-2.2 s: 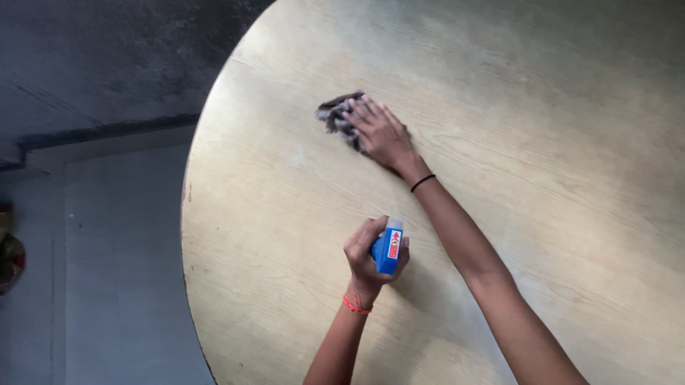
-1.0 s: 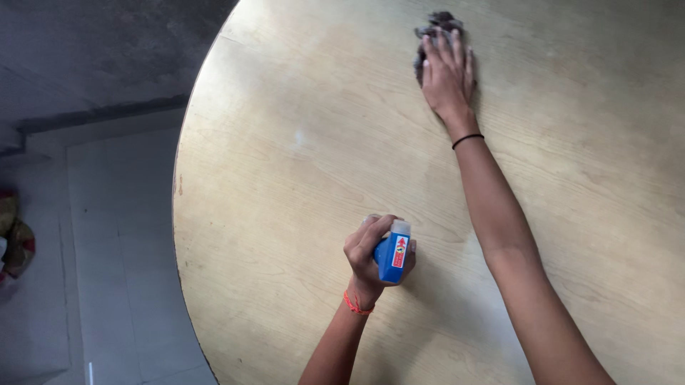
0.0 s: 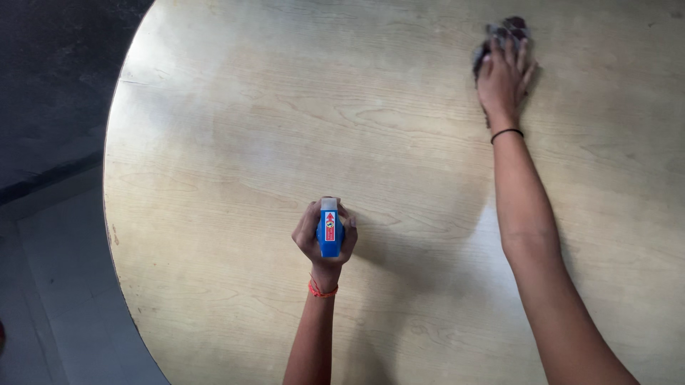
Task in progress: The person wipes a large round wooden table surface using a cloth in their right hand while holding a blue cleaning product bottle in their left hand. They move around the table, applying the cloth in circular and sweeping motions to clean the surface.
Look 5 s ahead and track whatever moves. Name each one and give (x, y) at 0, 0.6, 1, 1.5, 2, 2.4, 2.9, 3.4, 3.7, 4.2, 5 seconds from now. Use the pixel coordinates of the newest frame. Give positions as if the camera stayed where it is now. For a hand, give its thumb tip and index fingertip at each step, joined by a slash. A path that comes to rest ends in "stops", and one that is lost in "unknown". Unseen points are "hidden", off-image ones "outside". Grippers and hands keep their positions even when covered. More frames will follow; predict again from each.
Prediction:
blue spray bottle: (330, 229) (344, 231) (372, 249) (440, 315) outside outside outside outside outside outside outside
brown and grey striped cloth: (503, 48) (467, 181) (571, 199) (505, 294) (609, 307) (542, 367) (656, 330) (582, 371) (660, 323) outside outside
left hand: (352, 213)/(337, 200) (369, 219)/(358, 212) (393, 243)/(383, 232) (461, 313)/(453, 298) outside/(493, 383) outside outside outside outside outside outside
right hand: (488, 57)/(494, 37) (449, 195)/(457, 171) (551, 205)/(565, 185) (482, 309)/(492, 284) (588, 318)/(602, 296) outside/(521, 364) (633, 342)/(638, 319) outside/(565, 372) (641, 338)/(640, 312) outside outside/(588, 383)

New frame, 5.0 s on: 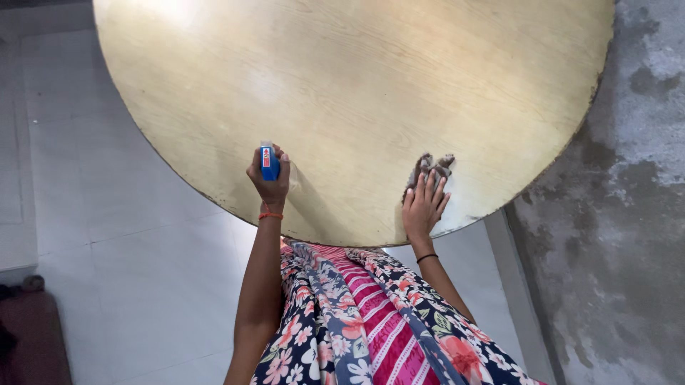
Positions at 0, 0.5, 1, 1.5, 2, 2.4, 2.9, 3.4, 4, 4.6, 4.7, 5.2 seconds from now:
blue spray bottle: (269, 161) (244, 158) (241, 160) (240, 159) (246, 158) (311, 139) (316, 137) (374, 142) (420, 130) stops
brown and grey striped cloth: (428, 175) (352, 128) (327, 167) (315, 103) (378, 174) (373, 145) (402, 188) (458, 136) (465, 138) (540, 129) (530, 140) (480, 111)
left hand: (284, 154)/(278, 152) (259, 151)/(252, 148) (257, 153)/(248, 148) (257, 153)/(248, 148) (264, 151)/(255, 144) (326, 141)/(319, 126) (330, 142)/(325, 128) (390, 145)/(384, 132) (436, 131)/(429, 118) stops
right hand: (410, 192)/(422, 175) (346, 149)/(348, 132) (316, 193)/(318, 170) (313, 119)/(309, 102) (364, 196)/(373, 176) (366, 164)/(370, 148) (382, 201)/(397, 186) (446, 150)/(454, 136) (451, 156)/(457, 138) (521, 137)/(535, 127) (510, 149)/(525, 140) (467, 130)/(474, 113)

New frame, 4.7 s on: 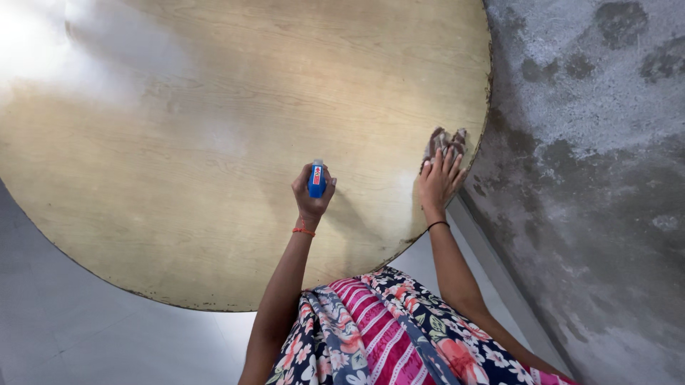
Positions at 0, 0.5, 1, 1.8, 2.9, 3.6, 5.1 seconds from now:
blue spray bottle: (317, 180) (319, 180) (320, 179) (323, 176) (350, 162) stops
brown and grey striped cloth: (444, 150) (389, 135) (384, 168) (436, 98) (448, 124) (395, 102) (436, 101)
left hand: (333, 177)/(325, 169) (335, 178)/(326, 168) (337, 178)/(329, 166) (339, 173)/(330, 164) (365, 159)/(357, 149) stops
right hand: (428, 163)/(441, 150) (382, 156)/(384, 138) (369, 190)/(376, 171) (427, 116)/(431, 100) (429, 145)/(440, 128) (432, 77)/(417, 61) (425, 104)/(425, 89)

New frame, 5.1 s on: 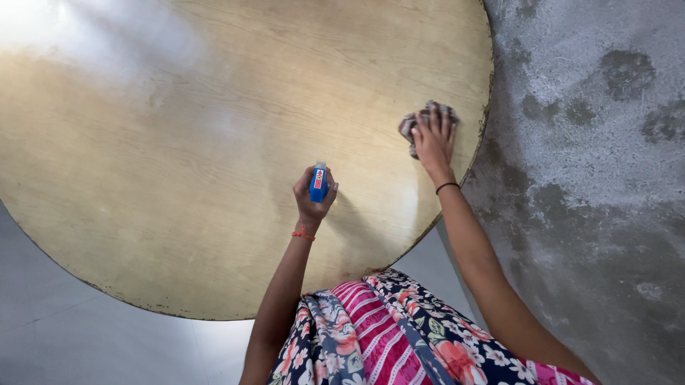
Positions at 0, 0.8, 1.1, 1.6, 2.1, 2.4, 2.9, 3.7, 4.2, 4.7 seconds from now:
blue spray bottle: (318, 183) (317, 184) (318, 183) (319, 183) (319, 182) (318, 184) (319, 184) (327, 173) (341, 159) (341, 157)
brown and grey striped cloth: (426, 127) (398, 167) (403, 154) (407, 181) (414, 142) (452, 152) (417, 159) (415, 95) (426, 149) (405, 65)
left hand: (335, 182)/(327, 170) (335, 183)/(327, 171) (336, 181)/(328, 170) (337, 181)/(329, 169) (337, 181)/(329, 170) (334, 182)/(327, 170) (335, 181)/(327, 169) (343, 171)/(334, 158) (358, 156)/(349, 144) (357, 154)/(348, 143)
right hand: (414, 129)/(416, 113) (391, 164)/(390, 157) (457, 151)/(449, 140) (420, 177)/(419, 166) (410, 139)/(411, 122) (449, 150)/(462, 133) (413, 150)/(419, 135) (410, 112)/(411, 93) (417, 169)/(422, 148) (397, 80)/(397, 62)

